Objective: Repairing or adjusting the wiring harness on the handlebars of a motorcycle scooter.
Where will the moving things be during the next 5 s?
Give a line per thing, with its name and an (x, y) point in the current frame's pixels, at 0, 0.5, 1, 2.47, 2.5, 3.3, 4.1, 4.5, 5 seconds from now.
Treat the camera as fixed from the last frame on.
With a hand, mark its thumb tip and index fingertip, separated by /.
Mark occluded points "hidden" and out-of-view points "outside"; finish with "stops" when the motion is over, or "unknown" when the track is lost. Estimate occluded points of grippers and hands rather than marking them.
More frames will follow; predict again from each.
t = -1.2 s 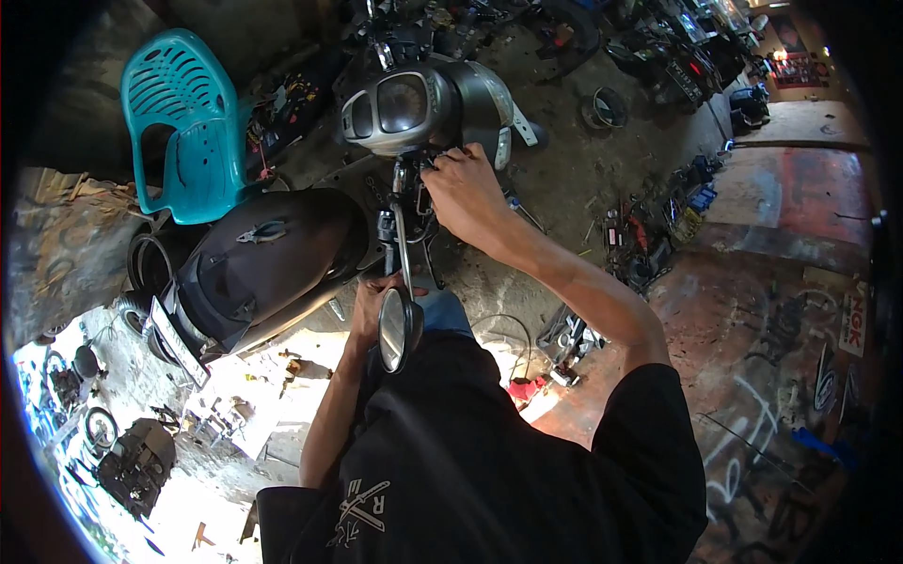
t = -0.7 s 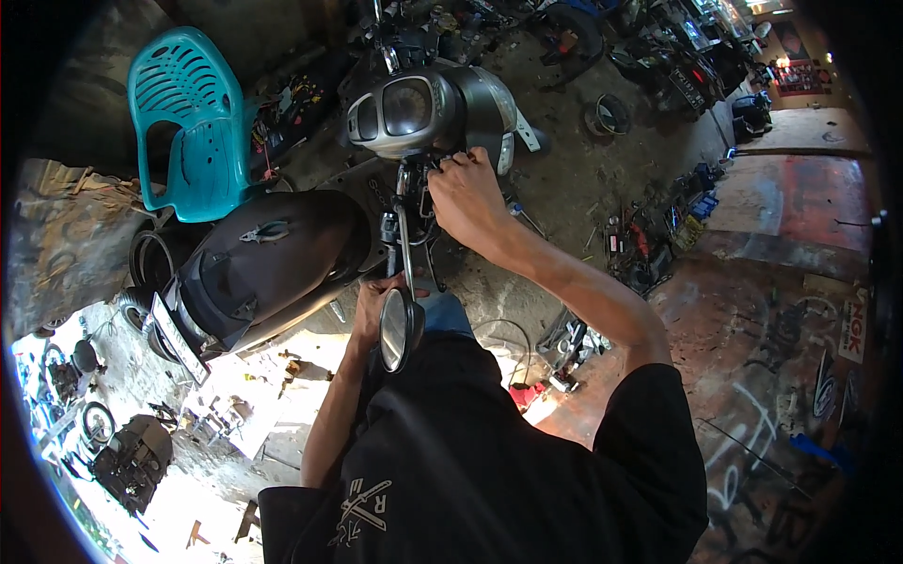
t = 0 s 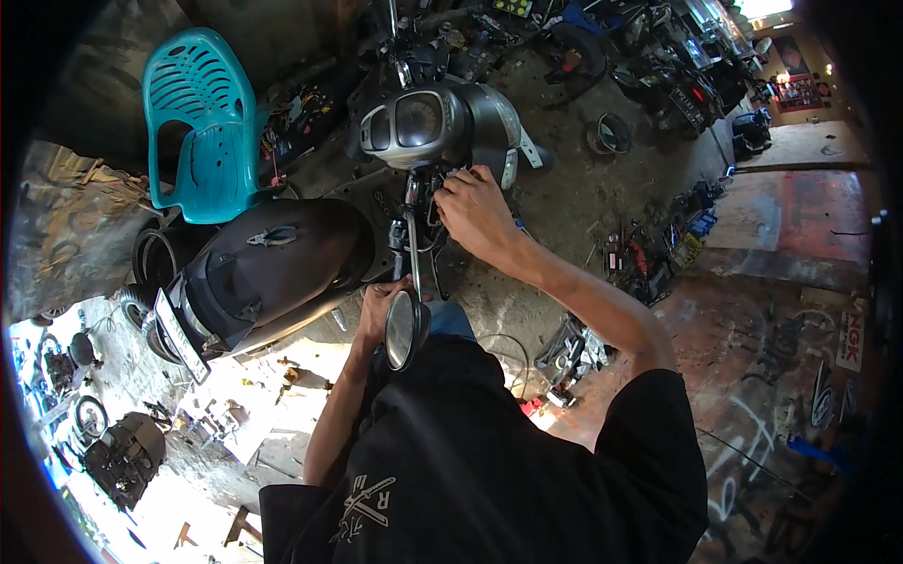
left hand: (405, 274)/(418, 296) (408, 277)/(420, 294) (412, 272)/(417, 290) stops

